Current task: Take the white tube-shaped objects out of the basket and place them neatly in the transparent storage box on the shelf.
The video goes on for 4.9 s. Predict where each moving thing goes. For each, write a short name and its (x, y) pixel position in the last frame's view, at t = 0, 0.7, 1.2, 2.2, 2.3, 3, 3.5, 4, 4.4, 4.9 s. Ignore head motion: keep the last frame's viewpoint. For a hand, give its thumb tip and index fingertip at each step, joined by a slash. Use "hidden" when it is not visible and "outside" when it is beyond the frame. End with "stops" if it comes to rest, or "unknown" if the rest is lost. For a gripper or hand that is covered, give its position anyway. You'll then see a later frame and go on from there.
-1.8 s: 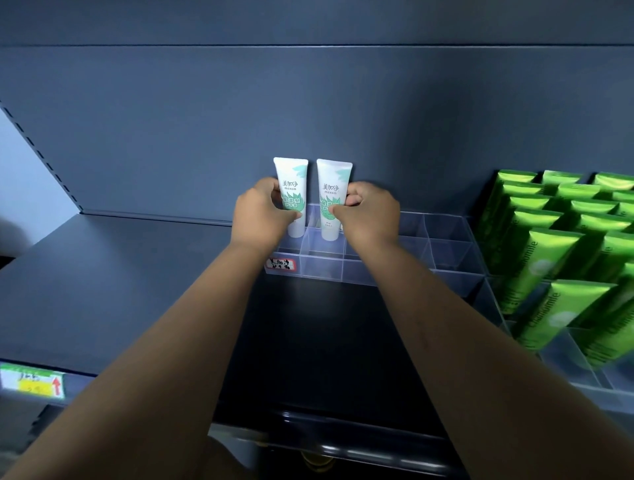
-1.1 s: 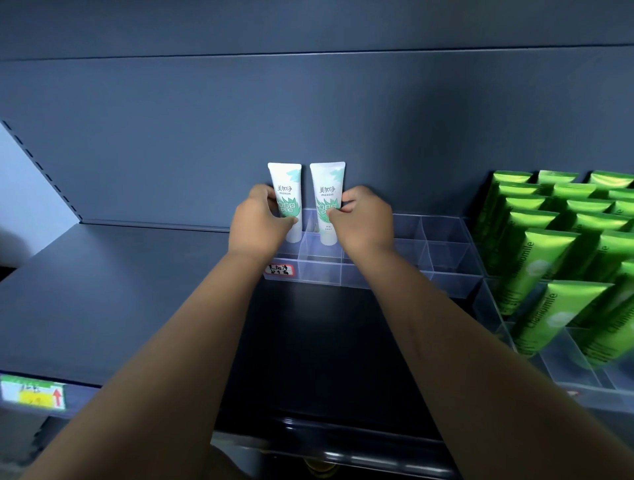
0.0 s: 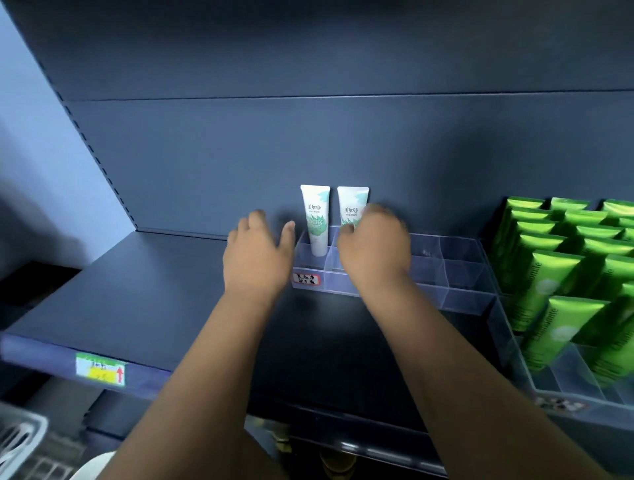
white tube with green label: hidden hidden outside outside outside outside (100, 330) (349, 199) (397, 185) (383, 204)
white tube with green label: hidden hidden outside outside outside outside (200, 308) (420, 218) (437, 180) (418, 204)
left hand: (288, 224)/(263, 218) outside outside outside outside outside (93, 342)/(71, 304) (349, 199)/(334, 174) (401, 175)/(400, 143) (393, 193)/(383, 172)
right hand: (354, 226)/(365, 226) outside outside outside outside outside (199, 311)/(189, 296) (421, 213)/(428, 188) (455, 160)/(455, 137) (441, 173)/(423, 165)

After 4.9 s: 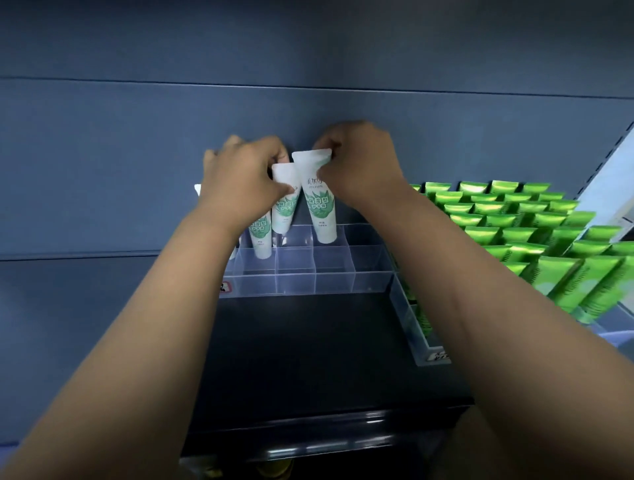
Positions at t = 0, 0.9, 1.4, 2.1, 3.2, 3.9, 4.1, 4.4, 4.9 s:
white tube with green label: (285, 199) (297, 220) stops
white tube with green label: (318, 196) (332, 217) (332, 220) stops
left hand: (293, 186)/(281, 166) (299, 211)/(292, 192) (290, 187)/(293, 187) (288, 184)/(288, 185) (268, 166)/(253, 162) unknown
right hand: (334, 165)/(318, 157) (348, 179)/(342, 180) (346, 193)/(344, 188) (346, 193)/(339, 189) (330, 179)/(341, 179) unknown

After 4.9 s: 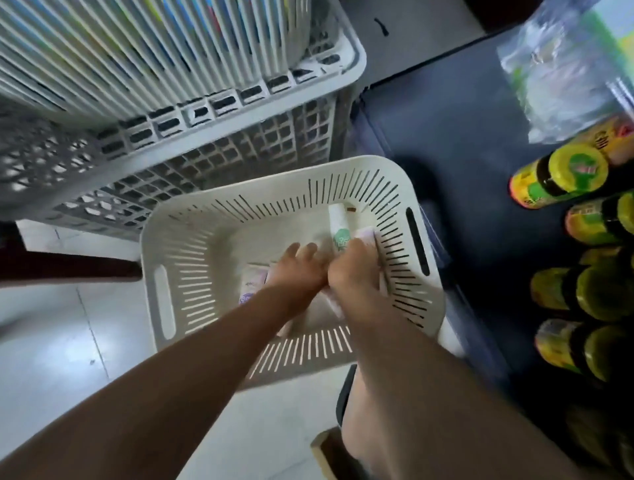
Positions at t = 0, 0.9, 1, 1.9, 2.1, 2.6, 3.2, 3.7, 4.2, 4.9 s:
white tube with green label: (340, 233) (318, 242) (314, 237) (356, 221) (342, 222) (403, 157) hidden hidden hidden hidden
white tube with purple label: (334, 303) (287, 249) (287, 251) (296, 252) (301, 250) (363, 236) hidden hidden hidden hidden
left hand: (311, 278)/(326, 256) (283, 257)/(284, 259) (281, 258)/(282, 259) (289, 259)/(290, 258) (293, 258)/(296, 249) (338, 209)/(347, 190) unknown
right hand: (342, 252)/(347, 249) (318, 268)/(321, 223) (315, 265)/(306, 238) (354, 220)/(361, 208) (339, 224)/(345, 220) (380, 178)/(410, 152) unknown

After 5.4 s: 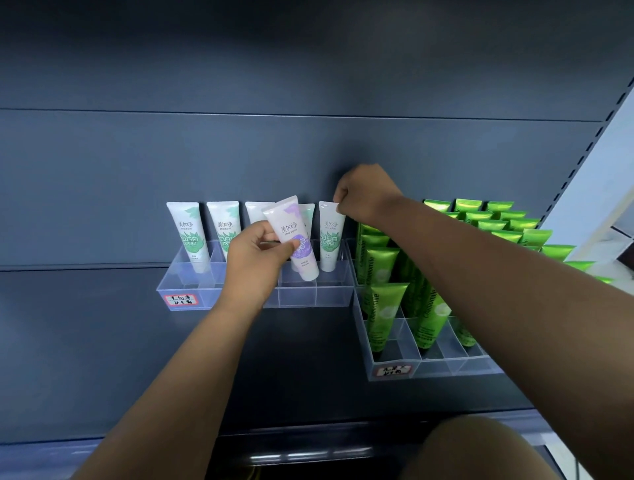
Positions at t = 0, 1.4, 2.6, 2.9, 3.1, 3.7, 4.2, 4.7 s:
white tube with green label: (331, 236) (326, 214) stops
white tube with purple label: (294, 239) (333, 255) (324, 266) stops
left hand: (294, 244)/(291, 231) (331, 259)/(324, 245) (50, 391)/outside outside outside outside outside outside
right hand: (349, 203)/(339, 206) (354, 222)/(337, 222) (57, 364)/(94, 284) outside outside outside outside outside

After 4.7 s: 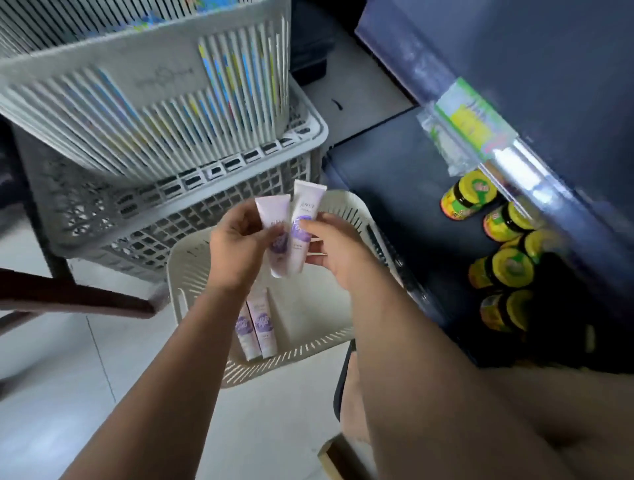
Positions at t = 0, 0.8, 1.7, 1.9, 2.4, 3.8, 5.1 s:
white tube with purple label: (303, 226) outside outside outside outside outside outside
white tube with purple label: (276, 235) hidden hidden hidden outside outside hidden

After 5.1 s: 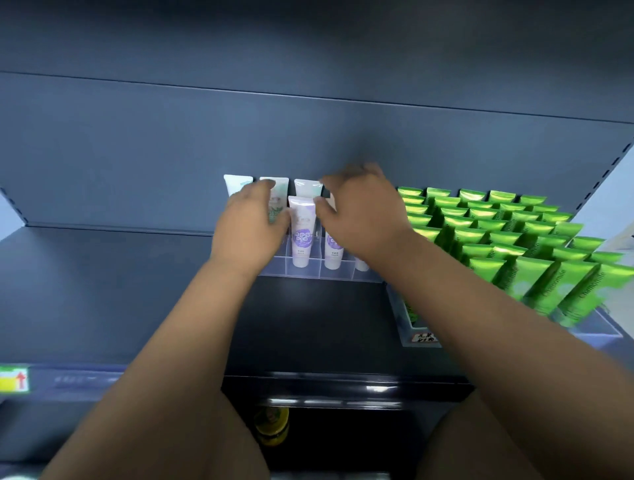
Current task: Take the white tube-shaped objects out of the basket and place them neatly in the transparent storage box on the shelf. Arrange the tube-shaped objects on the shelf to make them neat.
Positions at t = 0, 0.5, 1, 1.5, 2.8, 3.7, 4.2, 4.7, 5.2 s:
white tube with purple label: hidden hidden outside outside outside (291, 207) (268, 189) (260, 216) (261, 228)
white tube with purple label: hidden hidden outside outside outside (202, 209) (219, 205) (232, 220) (228, 220)
left hand: (287, 210)/(273, 188) outside outside outside outside (208, 218)/(201, 188) (220, 214)/(214, 197) (228, 231)/(228, 218) (223, 230)/(225, 216)
right hand: (323, 197)/(331, 194) outside outside outside outside (296, 178)/(295, 163) (279, 171)/(276, 163) (271, 196)/(264, 190) (276, 209)/(271, 203)

